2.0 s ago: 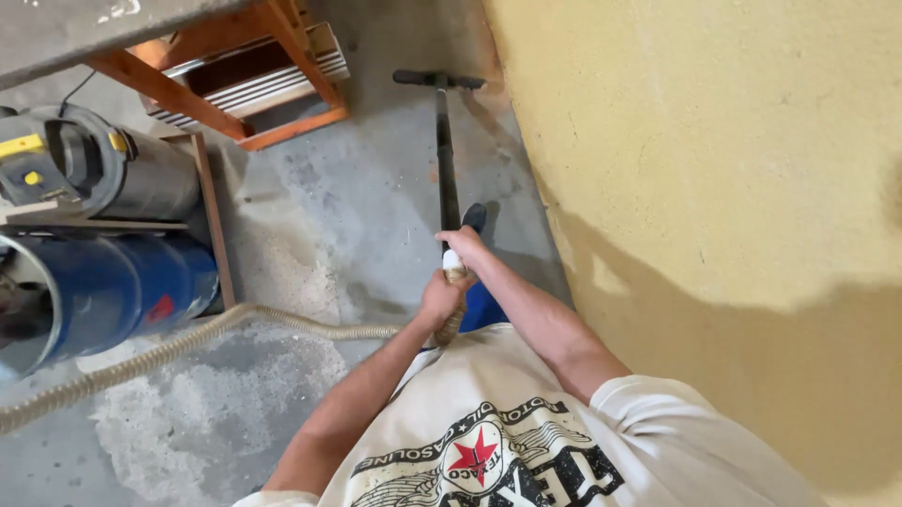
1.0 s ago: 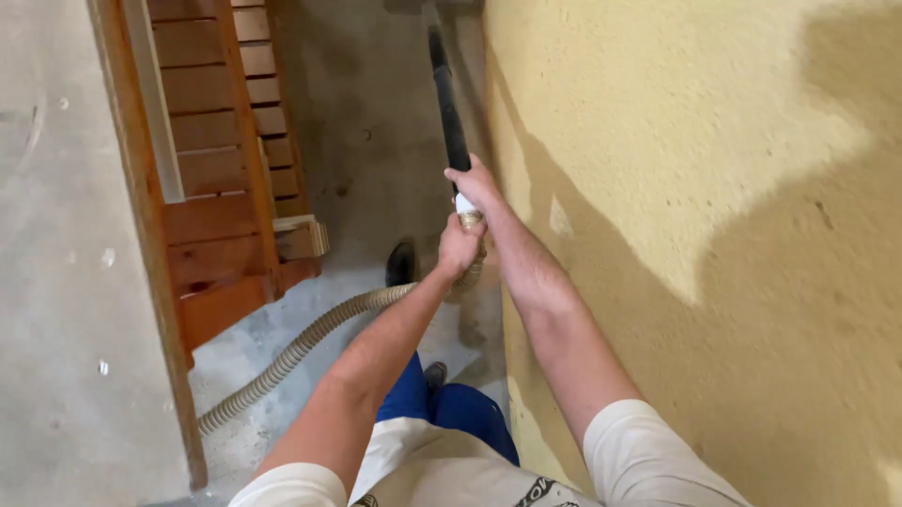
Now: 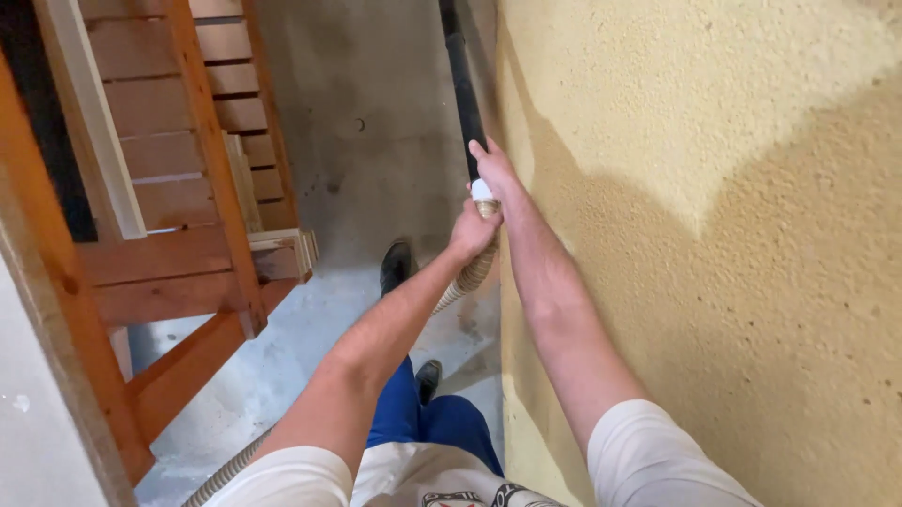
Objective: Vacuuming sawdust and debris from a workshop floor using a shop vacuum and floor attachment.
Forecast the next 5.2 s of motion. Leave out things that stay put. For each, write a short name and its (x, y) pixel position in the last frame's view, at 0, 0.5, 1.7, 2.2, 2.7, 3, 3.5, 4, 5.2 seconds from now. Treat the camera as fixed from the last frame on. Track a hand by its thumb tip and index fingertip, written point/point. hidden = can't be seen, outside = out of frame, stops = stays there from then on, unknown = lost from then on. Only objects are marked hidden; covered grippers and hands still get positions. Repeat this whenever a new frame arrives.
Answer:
black floor nozzle with extension tube: (448, 14) (460, 147) (444, 416) outside outside outside outside outside outside
black vacuum wand tube: (467, 101) (475, 245) (457, 485) outside outside outside outside outside outside
beige ribbed vacuum hose: (233, 468) (271, 490) outside outside outside outside outside outside outside
left hand: (506, 212)/(484, 208) (521, 353)/(497, 338) outside outside outside outside outside outside outside
right hand: (468, 140)/(479, 137) (475, 275)/(485, 264) outside/(465, 490) outside outside outside outside outside outside

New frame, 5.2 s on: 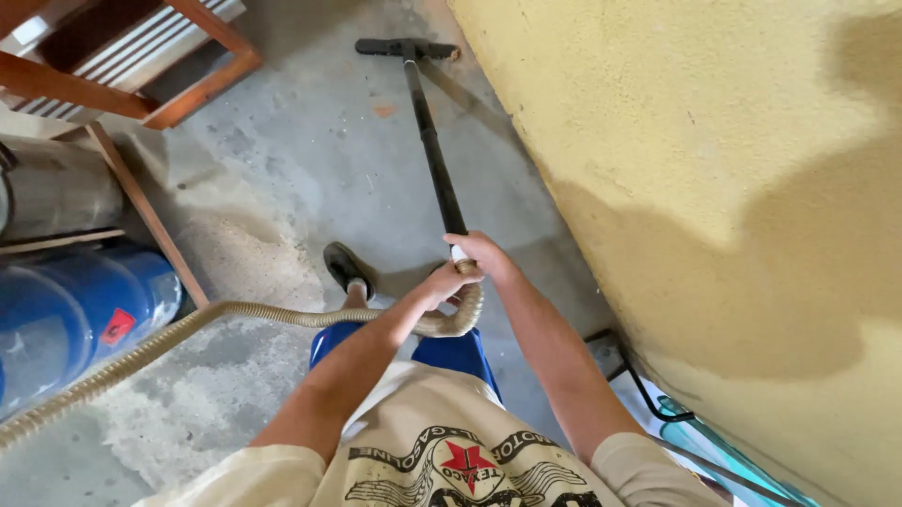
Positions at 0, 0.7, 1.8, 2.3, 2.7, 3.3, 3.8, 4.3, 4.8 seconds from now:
black floor nozzle with extension tube: (414, 85) (425, 95) (460, 148) (403, 31) outside outside outside outside outside
black vacuum wand tube: (443, 187) (483, 219) (522, 261) (478, 137) outside outside outside outside outside
beige ribbed vacuum hose: (218, 308) (290, 304) (308, 298) (282, 269) (209, 201) (215, 110) outside (211, 10) (172, 231)
left hand: (486, 274)/(469, 271) (503, 253)/(490, 273) (557, 304)/(545, 308) (518, 187)/(499, 180) (447, 35)/(438, 57) outside outside outside (378, 38)/(368, 50)
right hand: (440, 237)/(455, 245) (507, 290)/(513, 291) (547, 320)/(559, 310) (502, 186)/(505, 181) (417, 42)/(417, 47) outside outside outside (341, 42)/(365, 45)

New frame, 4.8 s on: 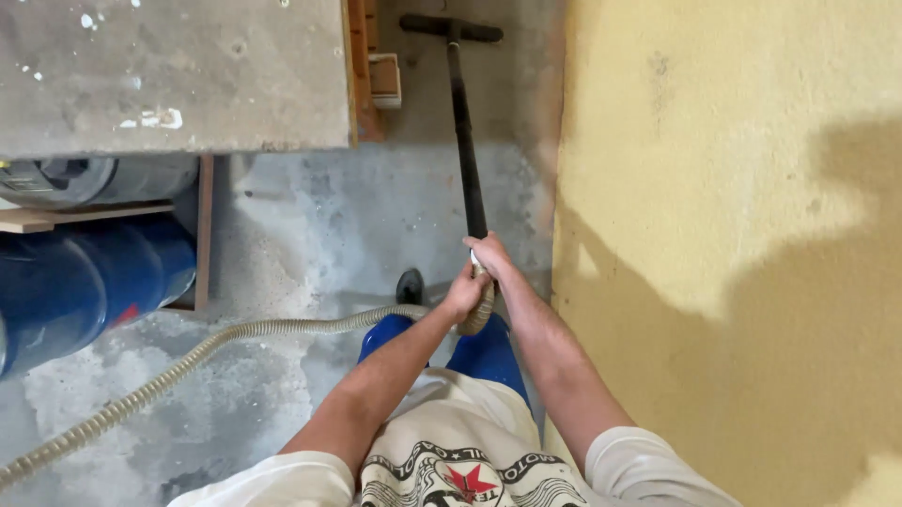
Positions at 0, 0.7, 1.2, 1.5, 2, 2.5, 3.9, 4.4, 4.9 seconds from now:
black floor nozzle with extension tube: (455, 70) (466, 268) (435, 371) (437, 384) (429, 280) (436, 130) outside (446, 100) (443, 237)
black vacuum wand tube: (472, 186) (477, 368) (454, 487) (449, 506) (438, 372) (450, 217) (474, 7) (457, 211) (458, 335)
beige ribbed vacuum hose: (233, 332) (280, 369) (290, 456) (286, 450) (222, 417) (199, 341) (260, 220) (215, 350) (252, 350)
left hand: (497, 273)/(482, 258) (477, 412)/(468, 418) outside/(459, 502) outside (448, 386)/(434, 376) (464, 307)/(454, 296) (504, 113)/(488, 117) (472, 309)/(462, 289) (463, 390)/(459, 383)
right hand: (465, 239)/(480, 241) (469, 437)/(479, 431) outside outside (420, 452)/(443, 427) (443, 250)/(457, 239) (467, 57)/(488, 51) (449, 263)/(470, 253) (450, 397)/(470, 375)

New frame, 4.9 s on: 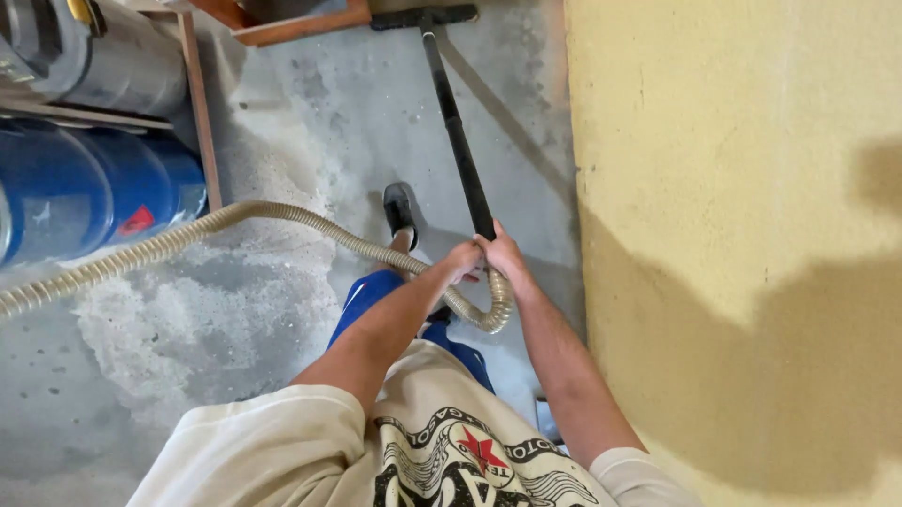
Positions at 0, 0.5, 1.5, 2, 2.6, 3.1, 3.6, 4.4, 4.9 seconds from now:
black floor nozzle with extension tube: (434, 59) (439, 210) (545, 142) outside outside outside outside outside outside
black vacuum wand tube: (469, 179) (478, 311) (562, 265) (550, 122) outside outside outside outside (611, 126)
beige ribbed vacuum hose: (254, 208) (313, 298) (353, 283) (320, 206) (323, 110) outside outside (210, 52) (270, 195)
left hand: (485, 245)/(481, 244) (498, 329)/(487, 326) (576, 296)/(553, 285) (564, 168)/(550, 166) outside/(544, 7) outside outside outside outside
right hand: (468, 234)/(488, 217) (497, 389)/(510, 361) (570, 327)/(585, 315) (547, 171)/(564, 166) outside outside outside (580, 75)/(597, 70) (622, 270)/(628, 259)

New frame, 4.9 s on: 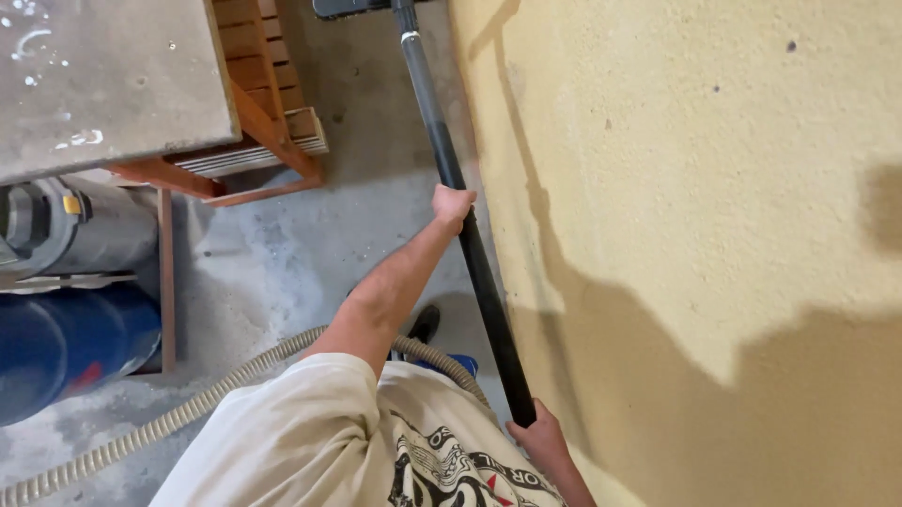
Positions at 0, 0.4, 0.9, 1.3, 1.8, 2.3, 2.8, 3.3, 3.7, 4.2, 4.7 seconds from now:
black floor nozzle with extension tube: (420, 77) (424, 155) (444, 282) (439, 319) (455, 331) (433, 391) (396, 422) (383, 402) (374, 401) (367, 387) (361, 369)
black vacuum wand tube: (490, 313) (473, 386) (473, 484) (482, 502) outside (569, 436) (516, 432) (513, 442) (527, 433) (514, 431) (500, 429)
beige ribbed vacuum hose: (225, 386) (113, 473) outside outside outside outside outside outside outside outside outside
left hand: (471, 196)/(459, 193) (465, 259)/(452, 255) (479, 336)/(473, 324) (471, 357)/(461, 345) (479, 365)/(475, 371) (354, 470)/(354, 463) outside (252, 496)/(252, 475) (248, 495)/(247, 476) (276, 487)/(272, 460) (286, 473)/(270, 439)
right hand: (510, 424)/(517, 412) (482, 496)/(495, 489) outside outside outside outside outside outside outside outside outside

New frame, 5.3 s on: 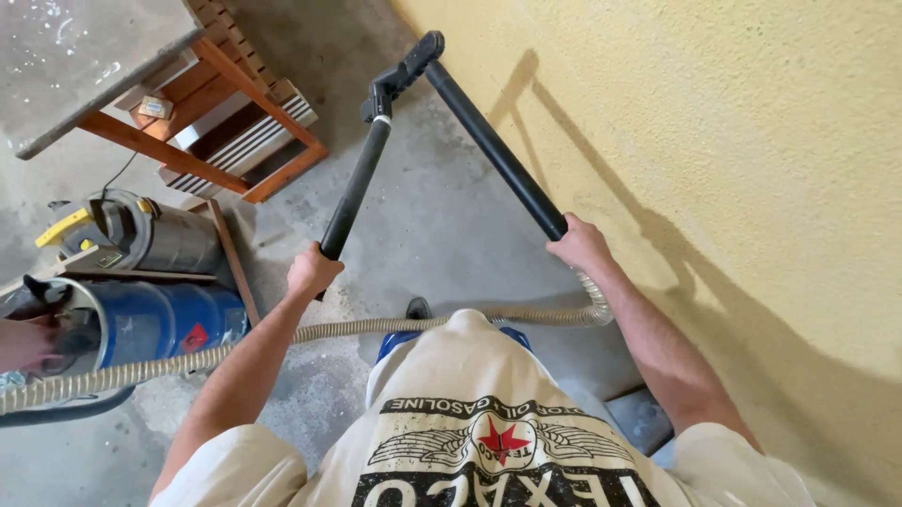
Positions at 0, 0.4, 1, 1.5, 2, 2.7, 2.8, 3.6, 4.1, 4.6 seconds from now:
black floor nozzle with extension tube: (366, 161) (372, 151) (317, 74) outside outside outside outside outside outside outside
black vacuum wand tube: (495, 148) (474, 156) (414, 62) (411, 40) outside outside outside outside outside (380, 8)
beige ribbed vacuum hose: (345, 327) (355, 296) (293, 259) (295, 237) (333, 94) outside (321, 2) (309, 76) (312, 111) (304, 134)
left hand: (343, 270)/(324, 257) (348, 262)/(336, 253) (299, 180)/(294, 178) (283, 81)/(278, 86) outside/(276, 6) outside outside outside outside (320, 10)/(321, 26)
right hand: (542, 251)/(557, 235) (525, 244)/(533, 227) (464, 160)/(480, 146) (449, 112)/(463, 104) outside outside outside outside (364, 4)/(366, 18) (380, 27)/(381, 43)

